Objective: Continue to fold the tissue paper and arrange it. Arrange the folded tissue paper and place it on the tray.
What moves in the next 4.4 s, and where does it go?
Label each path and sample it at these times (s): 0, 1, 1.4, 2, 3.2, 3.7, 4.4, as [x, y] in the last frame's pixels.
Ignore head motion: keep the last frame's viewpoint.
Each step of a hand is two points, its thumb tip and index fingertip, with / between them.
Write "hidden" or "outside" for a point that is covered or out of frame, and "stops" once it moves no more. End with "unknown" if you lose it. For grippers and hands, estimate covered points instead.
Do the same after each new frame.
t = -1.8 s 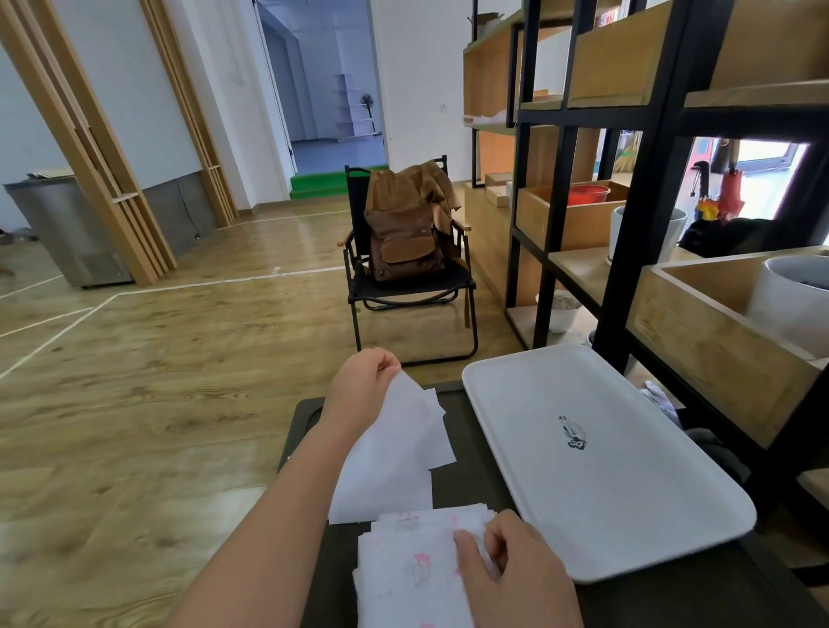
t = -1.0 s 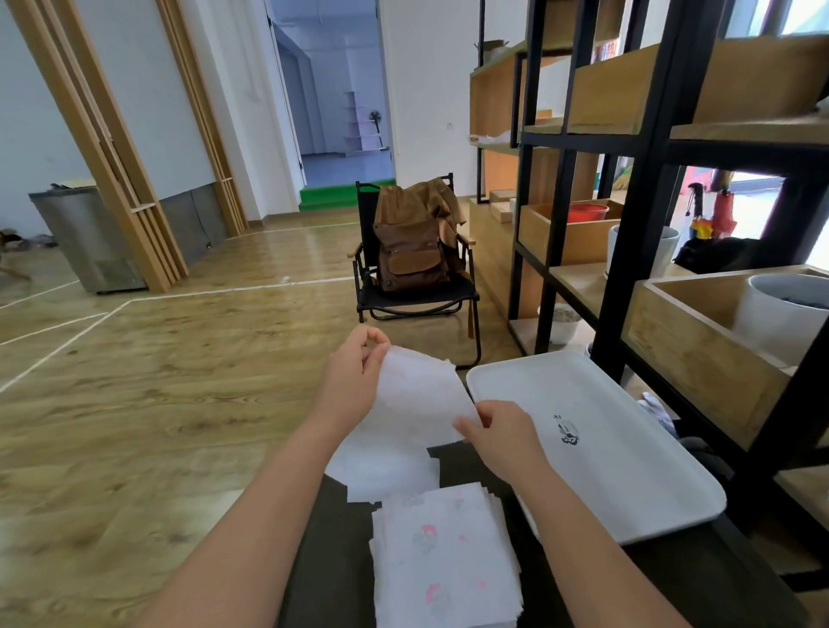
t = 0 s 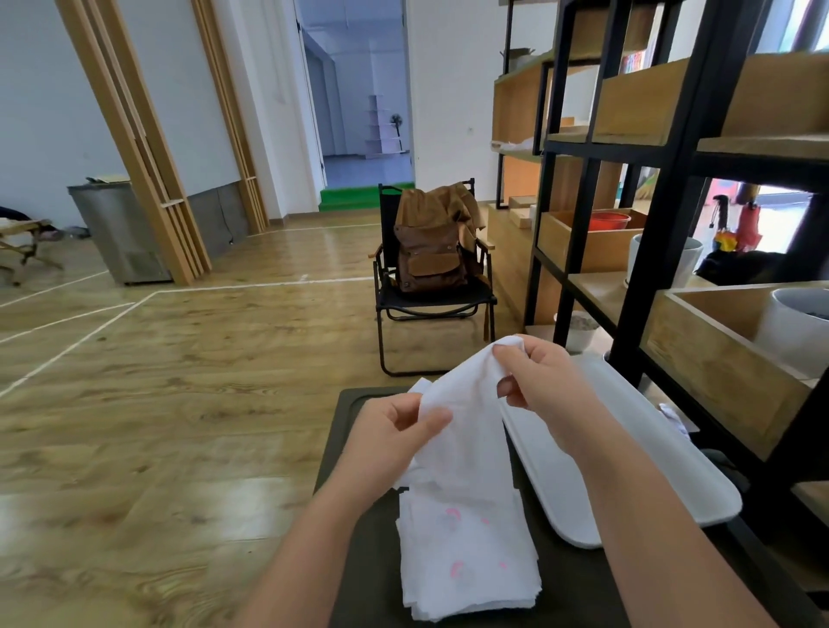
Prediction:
white tissue with pink print: [464, 421] [467, 499] [445, 488] [465, 530] [464, 537] stops
white tissue with pink print: [418, 392] [418, 392] [418, 392] [418, 392] [420, 423] [422, 409] [425, 357]
left hand: [451, 407]/[447, 424] [385, 453]/[433, 456] [433, 463]/[427, 425] [443, 548]/[436, 477] [414, 386]/[403, 370] [427, 374]/[429, 383] [420, 303]/[425, 311]
right hand: [494, 339]/[483, 349] [493, 455]/[484, 481] [472, 441]/[467, 427] [487, 502]/[490, 465] [468, 532]/[465, 484] [469, 536]/[471, 488] [458, 425]/[483, 376]

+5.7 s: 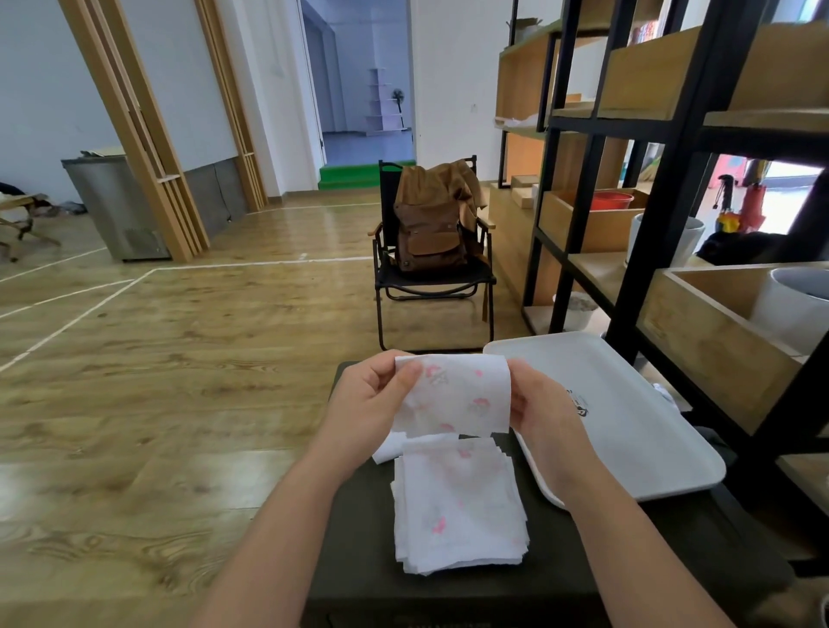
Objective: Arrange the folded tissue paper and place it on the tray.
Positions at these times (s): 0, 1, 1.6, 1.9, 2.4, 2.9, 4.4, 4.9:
white tissue with pink print: [452, 394] [455, 508] [457, 508] [457, 508] [457, 508] hidden hidden hidden
white tissue with pink print: [392, 447] [392, 447] [404, 424] [412, 368] [426, 378] [457, 432] [455, 511] [455, 511]
left hand: [416, 360]/[435, 368] [432, 470]/[405, 457] [367, 411]/[365, 418] [387, 352]/[384, 357] [406, 332]/[399, 318] [382, 412]/[417, 371] [412, 460]/[410, 473] [401, 369]/[393, 359]
right hand: [504, 365]/[468, 363] [479, 470]/[498, 482] [478, 467]/[498, 477] [468, 438]/[491, 424] [438, 379]/[437, 356] [467, 390]/[466, 386] [481, 456]/[498, 488] [478, 456]/[497, 453]

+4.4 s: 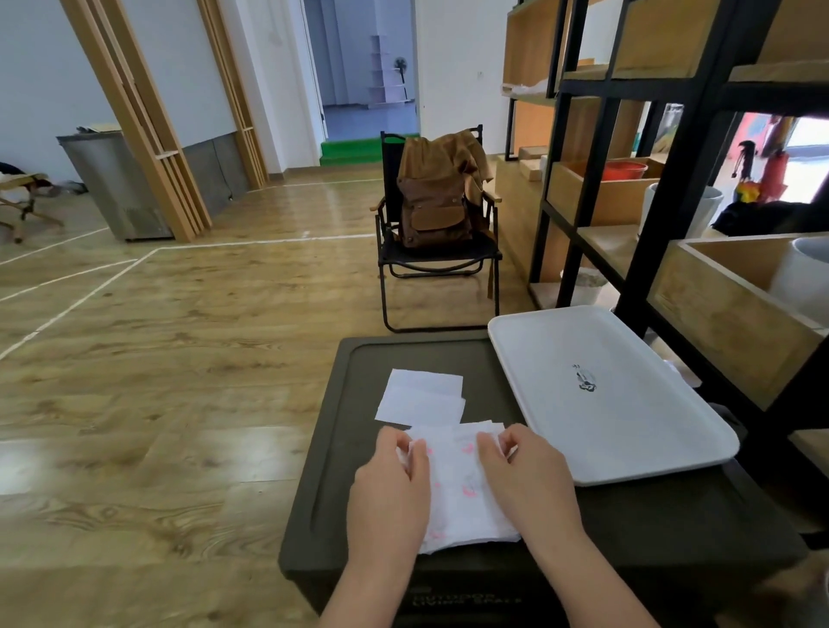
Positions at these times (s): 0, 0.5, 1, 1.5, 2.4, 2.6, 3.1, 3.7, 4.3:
white tissue sheet: [421, 399] [421, 399] [431, 360] hidden [458, 370] [467, 405] hidden [472, 531] hidden
stack of folded tissues: [457, 492] [457, 492] [457, 492] [457, 492] [457, 492] [457, 492] [457, 492] [457, 492] [475, 461]
left hand: [414, 434]/[412, 447] [403, 344]/[395, 334] [414, 342]/[408, 354] [429, 287]/[429, 294] [434, 380]/[432, 362] [430, 378]/[424, 378] [428, 372]/[425, 379] [405, 416]/[388, 426] [460, 420]/[411, 447]
right hand: [485, 430]/[502, 462] [481, 431]/[501, 427] [482, 425]/[504, 424] [481, 370]/[505, 341] [462, 356]/[453, 350] [474, 361]/[474, 347] [488, 378]/[476, 377] [495, 432]/[514, 445] [472, 430]/[502, 443]

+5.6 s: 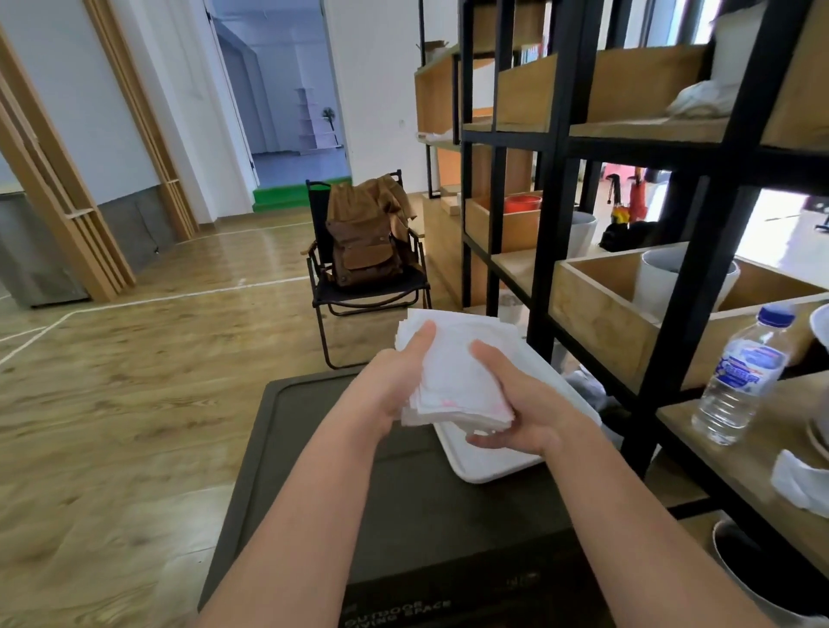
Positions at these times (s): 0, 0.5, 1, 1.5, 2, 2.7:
stack of folded tissues: [456, 369] [485, 362] [487, 370] [373, 431] [341, 436] [335, 438]
white plastic tray: [512, 408] [512, 408] [487, 402] [375, 449] [344, 456] [339, 469]
left hand: [427, 319]/[432, 365] [447, 337]/[451, 369] [451, 359]/[445, 388] [345, 408]/[323, 438] [310, 415]/[308, 430] [263, 443]/[286, 435]
right hand: [463, 353]/[463, 371] [507, 338]/[517, 354] [506, 352]/[517, 365] [402, 403]/[427, 407] [383, 402]/[391, 419] [405, 417]/[400, 414]

